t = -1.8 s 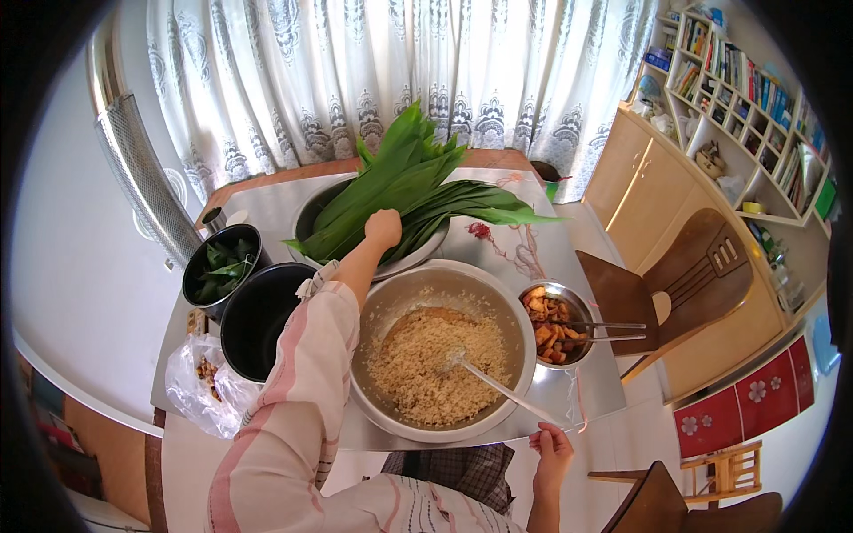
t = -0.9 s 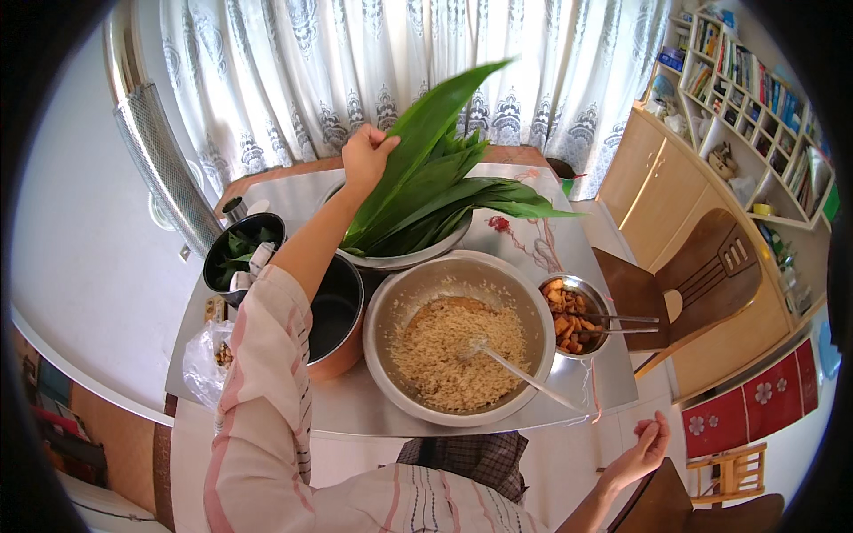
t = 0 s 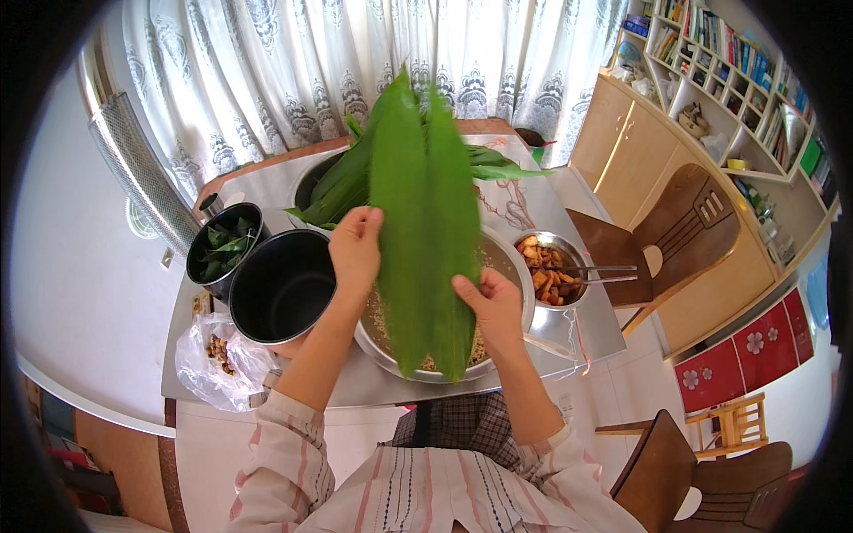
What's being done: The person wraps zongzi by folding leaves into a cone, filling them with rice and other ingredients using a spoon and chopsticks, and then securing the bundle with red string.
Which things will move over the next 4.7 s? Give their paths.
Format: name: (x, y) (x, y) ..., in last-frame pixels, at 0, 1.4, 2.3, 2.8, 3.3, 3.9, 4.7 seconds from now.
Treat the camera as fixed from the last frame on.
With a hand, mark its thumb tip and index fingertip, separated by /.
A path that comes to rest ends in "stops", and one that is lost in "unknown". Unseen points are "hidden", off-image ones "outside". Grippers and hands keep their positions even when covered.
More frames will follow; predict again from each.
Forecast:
broad green bamboo leaf: (400, 220) (318, 288) (315, 285) (323, 287) (374, 282) (383, 274) (410, 285)
long green bamboo leaf: (454, 233) (370, 146) (361, 172) stops
broad green bamboo leaf: hidden hidden (421, 169) (417, 170) (462, 193) (454, 248) (355, 328)
left hand: (378, 210)/(386, 214) (290, 252)/(335, 244) (290, 252)/(331, 243) (297, 252)/(337, 245) (353, 251)/(372, 249) (381, 237)/(399, 227) (423, 271)/(445, 285)
right hand: (458, 281)/(455, 274) (364, 166)/(372, 172) (411, 179)/(408, 178) (414, 156)/(401, 151) (479, 169)/(478, 164) (469, 223)/(470, 224) (423, 302)/(400, 297)

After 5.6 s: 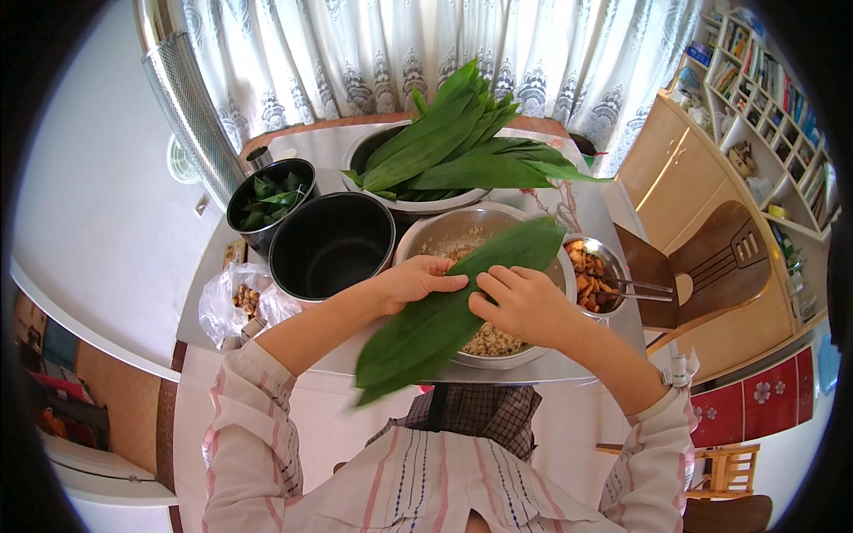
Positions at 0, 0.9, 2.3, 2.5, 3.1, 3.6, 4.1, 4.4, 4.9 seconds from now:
broad green bamboo leaf: (460, 296) (465, 293) (479, 261) (473, 271) (478, 249) (472, 266) (457, 275) (418, 277) (413, 287)
broad green bamboo leaf: (446, 317) (470, 294) (483, 257) (476, 265) (481, 243) (475, 261) (460, 271) (419, 272) (414, 283)
long-handled metal spoon: (566, 325) (566, 325) (566, 325) (566, 325) (566, 325) (566, 325) (566, 325) (566, 325) (543, 315)
left hand: (463, 277)/(467, 281) (461, 294)/(456, 285) (475, 277)/(467, 211) (477, 275)/(463, 214) (491, 247)/(477, 176) (491, 263)/(474, 204) (455, 291)/(449, 286) (425, 284)/(429, 282) (417, 292)/(421, 293)
right hand: (489, 312)/(487, 298) (485, 296)/(494, 280) (489, 263)/(486, 222) (483, 258)/(474, 222) (491, 221)/(486, 188) (484, 226)/(485, 213) (483, 233)/(486, 228) (504, 254)/(501, 238) (571, 361)/(569, 336)

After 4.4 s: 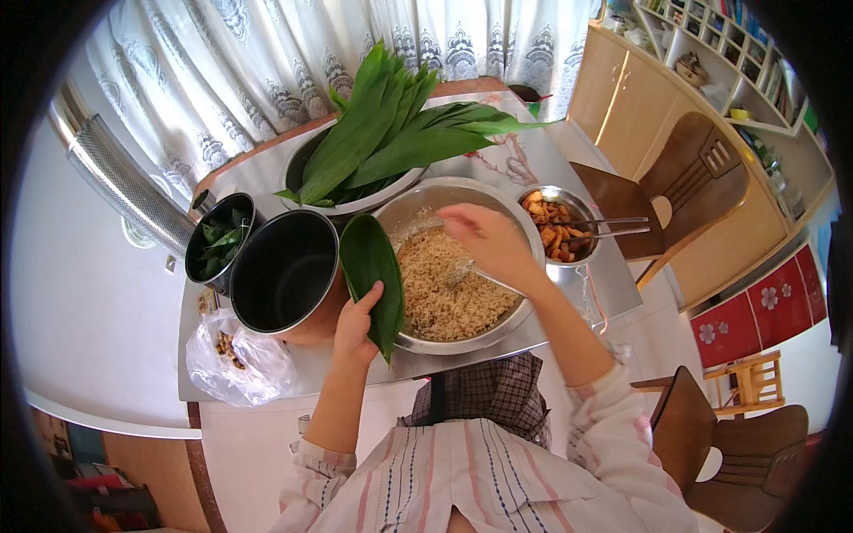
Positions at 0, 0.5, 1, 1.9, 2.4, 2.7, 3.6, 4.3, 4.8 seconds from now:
broad green bamboo leaf: (373, 277) (374, 288) (379, 290) stops
broad green bamboo leaf: (373, 272) (374, 283) (379, 285) stops
long-handled metal spoon: (504, 284) (504, 285) (475, 259) (492, 278) (469, 330) (468, 258) (465, 230) (479, 264) (498, 272)
left hand: (382, 282)/(387, 278) (378, 293)/(385, 291) (381, 297)/(387, 296) stops
right hand: (450, 230)/(445, 214) (554, 322)/(546, 296) (520, 284)/(527, 269) (499, 273)/(492, 260) (490, 359)/(475, 338) (489, 276)/(478, 256) (485, 242)/(474, 230) (508, 288)/(488, 274) (517, 292)/(510, 282)

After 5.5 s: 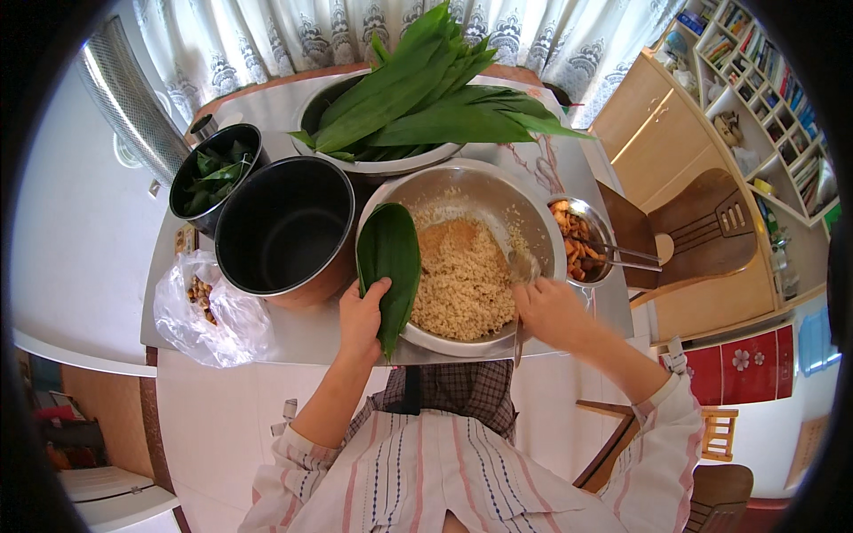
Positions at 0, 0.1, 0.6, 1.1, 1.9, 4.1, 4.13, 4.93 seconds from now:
long-handled metal spoon: (520, 304) (515, 316) (497, 295) (527, 276) (482, 319) (499, 313) (500, 307) (515, 286)
right hand: (522, 311)/(525, 300) (510, 325)/(518, 318) (491, 307)/(493, 298) (523, 285)/(520, 272) (482, 332)/(480, 312) (498, 327)/(489, 307) (497, 319)/(488, 299) (509, 280)/(500, 280)

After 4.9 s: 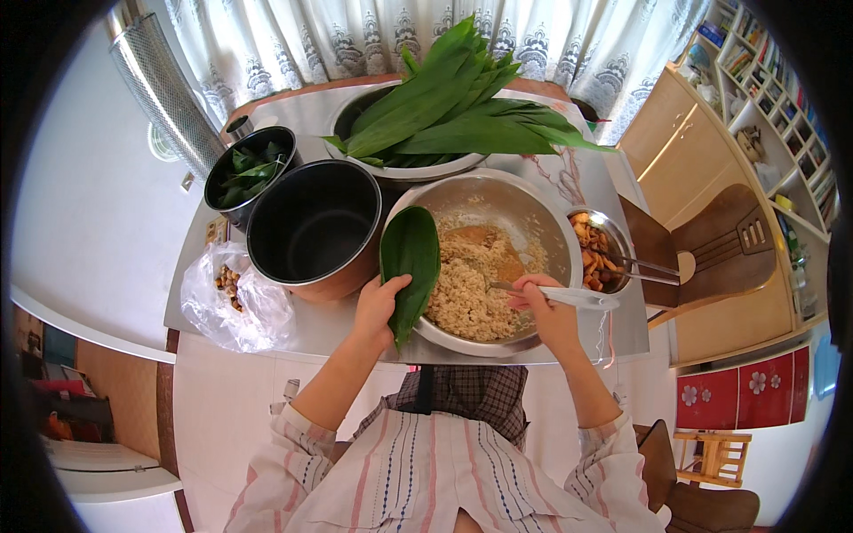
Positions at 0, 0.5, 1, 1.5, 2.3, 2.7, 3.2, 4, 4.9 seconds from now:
broad green bamboo leaf: (411, 264) (424, 258) (447, 267) (441, 274) (445, 285) (444, 291) (439, 290) (455, 304) (442, 300)
broad green bamboo leaf: (412, 259) (427, 252) (451, 263) (446, 275) (450, 284) (448, 290) (443, 288) (459, 302) (446, 299)
long-handled metal spoon: (530, 292) (566, 281) (577, 259) (530, 277) (530, 311) (532, 287) (548, 277) (506, 337) (506, 337)
left hand: (407, 275)/(412, 270) (419, 266)/(425, 265) (442, 269)/(446, 272) (437, 272)/(448, 284) (437, 281)/(446, 290) (435, 284)/(440, 292) (431, 291)/(439, 293) (447, 307)/(451, 289) (435, 300)/(438, 283)
right hand: (525, 285)/(516, 285) (568, 269)/(556, 269) (581, 239)/(567, 236) (538, 266)/(531, 263) (533, 289)/(525, 281) (552, 266)/(539, 261) (562, 267)/(555, 260) (496, 253)/(496, 235) (509, 243)/(517, 239)

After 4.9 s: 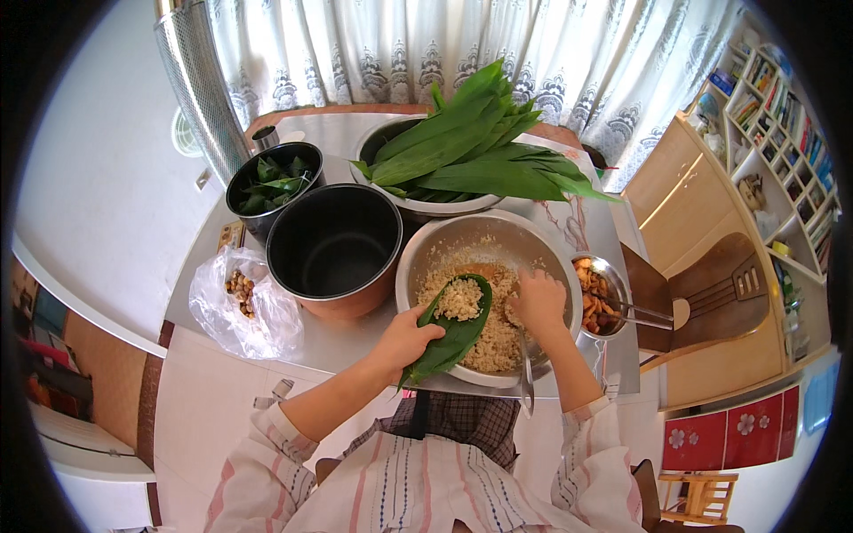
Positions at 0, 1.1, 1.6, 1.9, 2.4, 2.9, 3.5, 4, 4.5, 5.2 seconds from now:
broad green bamboo leaf: (450, 330) (448, 333) (447, 333) (447, 333) (446, 333) (444, 333) (439, 328) (433, 323) (451, 317) (456, 341)
broad green bamboo leaf: (454, 329) (452, 332) (451, 331) (451, 331) (450, 332) (448, 332) (443, 327) (437, 322) (455, 315) (458, 338)
left hand: (444, 330)/(447, 314) (441, 331)/(443, 314) (440, 333)/(441, 315) (436, 334)/(439, 316) (432, 332)/(434, 312) (431, 330)/(430, 306) (428, 327)/(433, 314) (424, 322)/(429, 310) (443, 320)/(439, 308) (402, 282)/(444, 285)
right hand: (516, 282)/(523, 279) (485, 286)/(489, 268) (489, 285)/(490, 268) (489, 284)/(489, 269) (487, 284)/(488, 271) (481, 292)/(480, 274) (517, 262)/(516, 257) (525, 281)/(523, 271) (491, 291)/(473, 311) (458, 341)/(449, 331)

